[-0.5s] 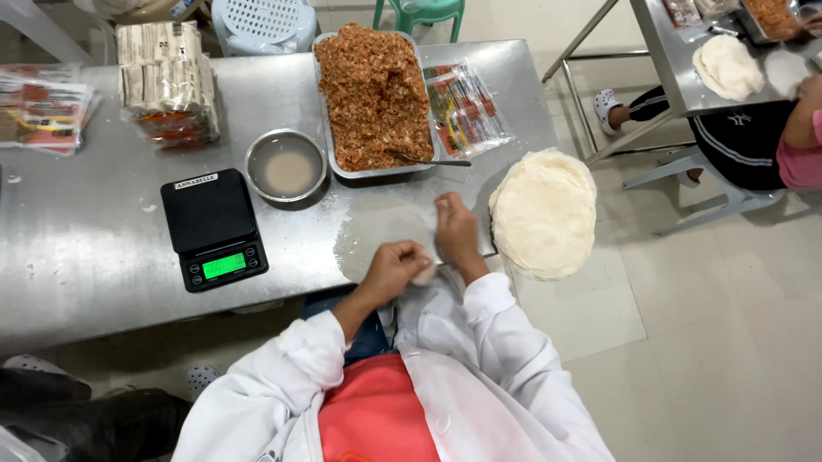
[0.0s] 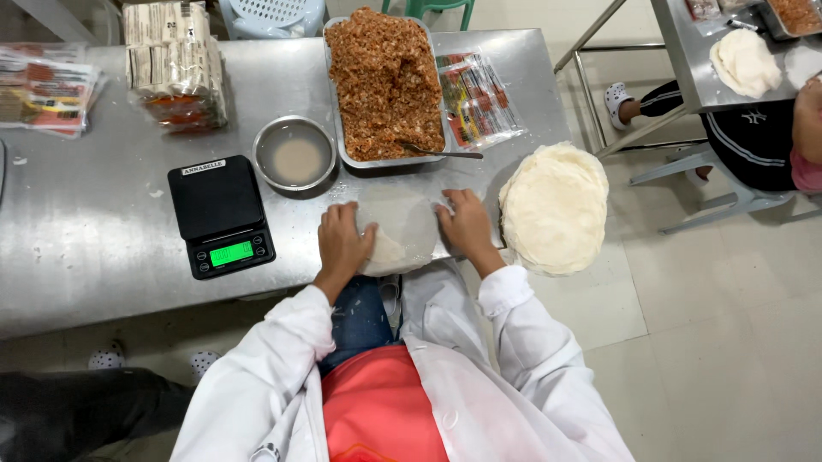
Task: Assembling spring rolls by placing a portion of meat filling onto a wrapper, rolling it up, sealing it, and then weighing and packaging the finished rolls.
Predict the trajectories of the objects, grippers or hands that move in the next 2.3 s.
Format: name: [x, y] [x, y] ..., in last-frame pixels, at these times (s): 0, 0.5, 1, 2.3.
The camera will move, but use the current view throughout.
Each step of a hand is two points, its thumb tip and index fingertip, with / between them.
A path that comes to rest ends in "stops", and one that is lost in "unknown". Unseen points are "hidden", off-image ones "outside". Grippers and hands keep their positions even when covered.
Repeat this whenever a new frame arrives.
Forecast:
left hand: [374, 228]/[358, 205] [367, 212]/[354, 192] [421, 229]/[390, 184] [384, 267]/[384, 262]
right hand: [437, 207]/[445, 190] [420, 202]/[424, 193] [455, 147]/[459, 146] [449, 160]/[446, 157]

